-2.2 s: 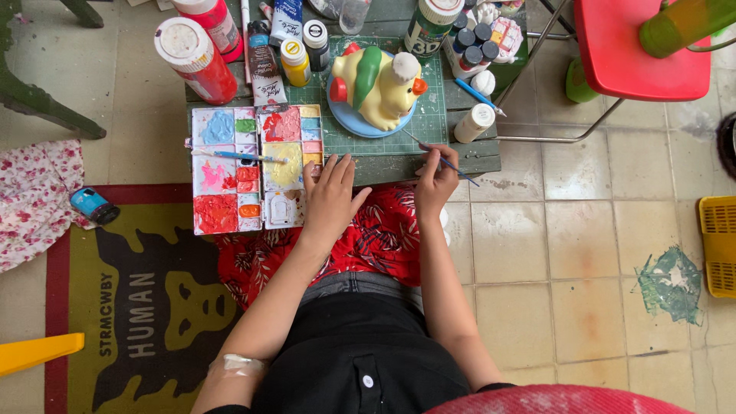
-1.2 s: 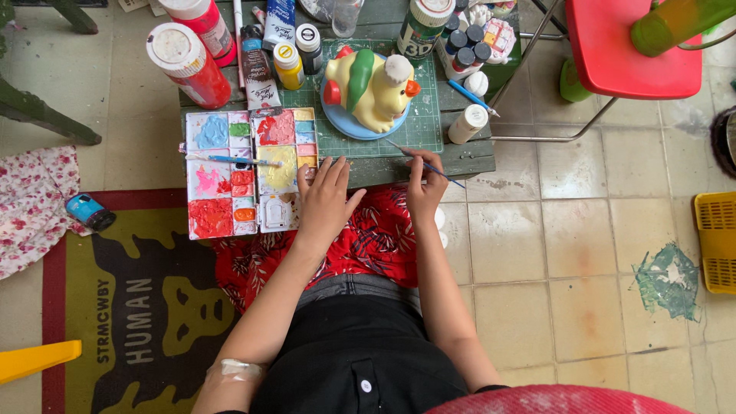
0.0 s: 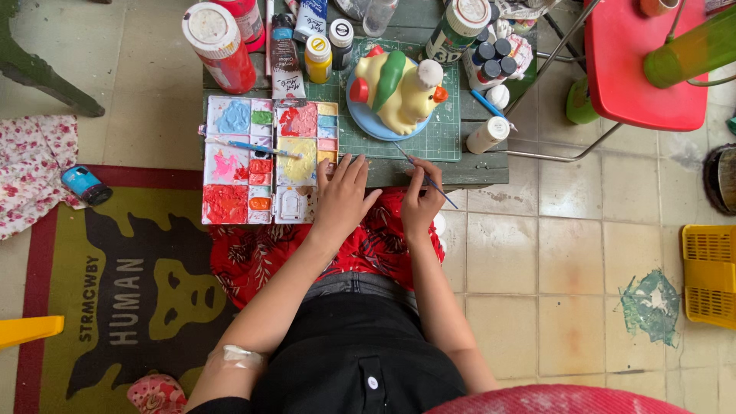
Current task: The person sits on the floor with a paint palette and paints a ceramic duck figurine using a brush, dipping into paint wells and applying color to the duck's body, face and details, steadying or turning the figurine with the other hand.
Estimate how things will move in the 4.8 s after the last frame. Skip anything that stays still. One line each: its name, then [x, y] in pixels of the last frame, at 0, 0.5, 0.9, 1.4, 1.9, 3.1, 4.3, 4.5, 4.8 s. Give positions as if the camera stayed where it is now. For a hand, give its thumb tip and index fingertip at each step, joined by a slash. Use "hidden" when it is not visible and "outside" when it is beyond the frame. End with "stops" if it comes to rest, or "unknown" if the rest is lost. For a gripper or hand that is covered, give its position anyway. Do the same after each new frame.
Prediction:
yellow ceramic duck figurine with blue base: [392, 92] [392, 92] [392, 92] [392, 92] [392, 92] [410, 111] [401, 113] stops
thin dark blue paintbrush: [427, 176] [431, 177] [428, 177] [427, 176] [425, 179] [480, 200] [485, 203] [483, 201] [479, 197]
left hand: [379, 192]/[362, 163] [379, 192]/[362, 163] [378, 192]/[362, 163] [378, 192]/[362, 164] [378, 191]/[362, 164] [418, 79]/[392, 68] [385, 76]/[369, 74] stops
right hand: [416, 168]/[411, 159] [420, 167]/[416, 160] [416, 168]/[412, 161] [416, 167]/[412, 160] [420, 171]/[417, 165] [482, 197]/[475, 193] [481, 195]/[478, 188] [476, 193]/[475, 187] [472, 186]/[469, 182]

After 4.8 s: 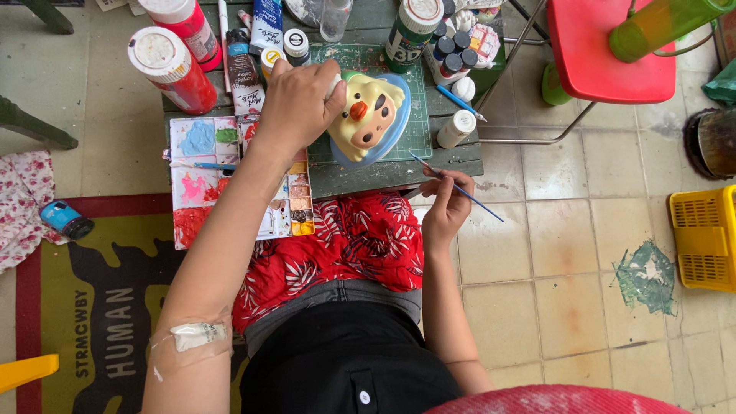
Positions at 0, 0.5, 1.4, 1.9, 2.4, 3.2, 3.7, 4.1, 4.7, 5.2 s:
yellow ceramic duck figurine with blue base: [365, 116] [368, 119] [368, 123] [369, 127] [370, 131] [376, 140] [377, 146] stops
thin dark blue paintbrush: [457, 187] [462, 181] [459, 171] [461, 168] [464, 181] [468, 197] [461, 198] [456, 195] [470, 192] [463, 199]
left hand: [344, 82]/[330, 81] [354, 86]/[338, 84] [356, 91]/[340, 87] [359, 96]/[344, 91] [362, 104]/[350, 96] [386, 126]/[374, 107] [396, 140]/[380, 125] [396, 142]/[382, 125] [393, 144]/[381, 128] [390, 146]/[377, 131]
right hand: [448, 177]/[445, 174] [454, 169]/[447, 162] [452, 163]/[445, 155] [454, 163]/[445, 156] [460, 173]/[451, 167] [460, 185]/[454, 182] [450, 187]/[444, 184] [444, 184]/[439, 182] [458, 183]/[452, 179] [456, 190]/[452, 184]

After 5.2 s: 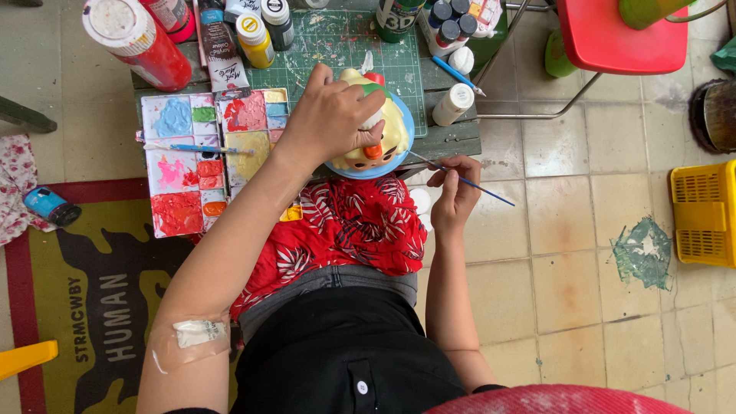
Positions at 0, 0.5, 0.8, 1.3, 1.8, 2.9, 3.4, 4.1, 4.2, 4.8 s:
yellow ceramic duck figurine with blue base: [366, 125] [365, 126] [364, 126] [364, 127] [367, 108] [364, 82] stops
thin dark blue paintbrush: [461, 178] [465, 171] [459, 174] [459, 175] [496, 175] [421, 146] [431, 149] [409, 162] [418, 159] [411, 162]
left hand: [383, 122]/[368, 106] [382, 121]/[367, 106] [380, 122]/[365, 105] [380, 123]/[365, 108] [393, 113]/[385, 82] [321, 137]/[317, 98] [288, 189]/[290, 181] [337, 179]/[315, 153] [338, 179]/[315, 153] [326, 187]/[311, 156]
right hand: [453, 169]/[449, 163] [459, 162]/[452, 158] [451, 164]/[444, 161] [449, 164]/[441, 164] [489, 163]/[482, 159] [414, 139]/[411, 138] [420, 139]/[416, 139] [404, 152]/[401, 148] stops

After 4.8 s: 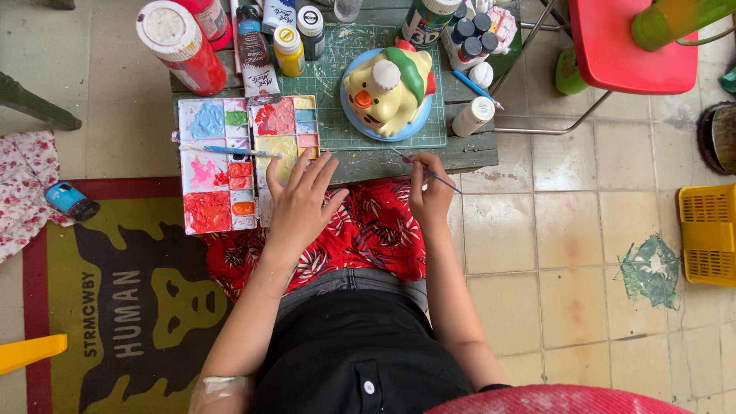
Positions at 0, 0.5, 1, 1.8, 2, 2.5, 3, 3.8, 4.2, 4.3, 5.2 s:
thin dark blue paintbrush: [428, 171] [449, 166] [449, 167] [465, 165] [463, 164] [459, 146] [457, 141] [252, 105] [265, 112] [321, 138] [451, 144]
left hand: [345, 192]/[332, 162] [336, 193]/[323, 166] [336, 194]/[323, 169] [312, 184]/[315, 173] [330, 144]/[326, 123] [393, 91]/[377, 59] [388, 95]/[376, 61] [147, 162]/[133, 148] [206, 159]/[198, 148] [264, 166]/[256, 153] [359, 183]/[332, 152]
right hand: [421, 161]/[418, 157] [437, 156]/[431, 154] [440, 158]/[434, 156] [457, 157]/[455, 153] [457, 156]/[454, 151] [452, 137]/[445, 131] [452, 134]/[443, 131] [243, 106]/[244, 104] [260, 115]/[260, 112] [320, 137]/[318, 133] [445, 136]/[439, 132]

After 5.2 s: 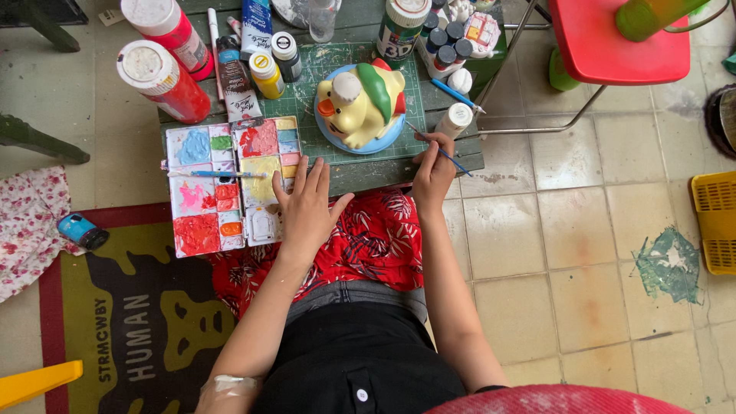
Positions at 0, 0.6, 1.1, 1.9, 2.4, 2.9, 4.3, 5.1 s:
thin dark blue paintbrush: [440, 151] [435, 164] [447, 158] [437, 159] [445, 157] [442, 156] [440, 161] [429, 169]
right hand: [434, 143]/[427, 139] [433, 153]/[424, 152] [439, 149]/[430, 147] [433, 150]/[423, 147] [439, 147]/[429, 144] [438, 151]/[429, 148] [437, 153]/[426, 151] [426, 160]/[416, 159]

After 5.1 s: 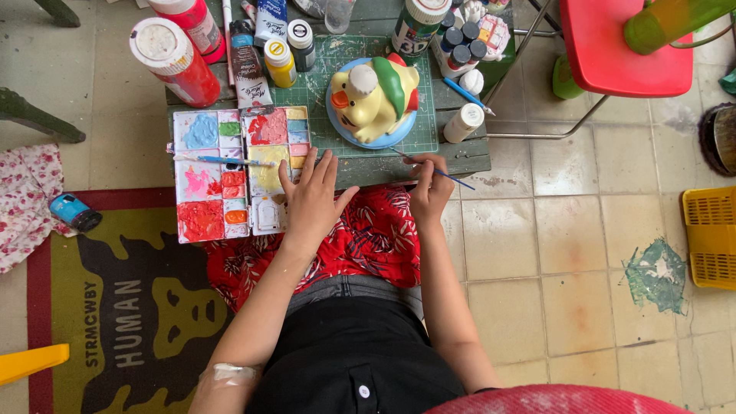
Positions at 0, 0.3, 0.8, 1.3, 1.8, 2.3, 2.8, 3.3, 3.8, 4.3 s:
yellow ceramic duck figurine with blue base: [373, 101] [373, 101] [373, 99] [373, 98] [369, 106] [367, 111] [369, 116] [381, 103] [377, 102] [368, 101]
thin dark blue paintbrush: [434, 169] [452, 162] [451, 161] [450, 160] [453, 160] [456, 161] [456, 160] [464, 164] [470, 169] [464, 165]
left hand: [356, 189]/[331, 159] [350, 181]/[328, 143] [367, 102]/[365, 64] [371, 94]/[372, 64] [375, 110]/[360, 84] [362, 122]/[370, 89] [369, 129]/[377, 96] [394, 109]/[385, 82] [393, 105]/[392, 76] [370, 115]/[378, 84]
right hand: [431, 160]/[421, 158] [451, 153]/[439, 152] [451, 154]/[441, 152] [455, 154]/[444, 152] [457, 154]/[446, 153] [458, 154]/[448, 152] [459, 155]/[449, 153] [472, 160]/[462, 157] [476, 164]/[465, 162] [467, 160]/[458, 156]

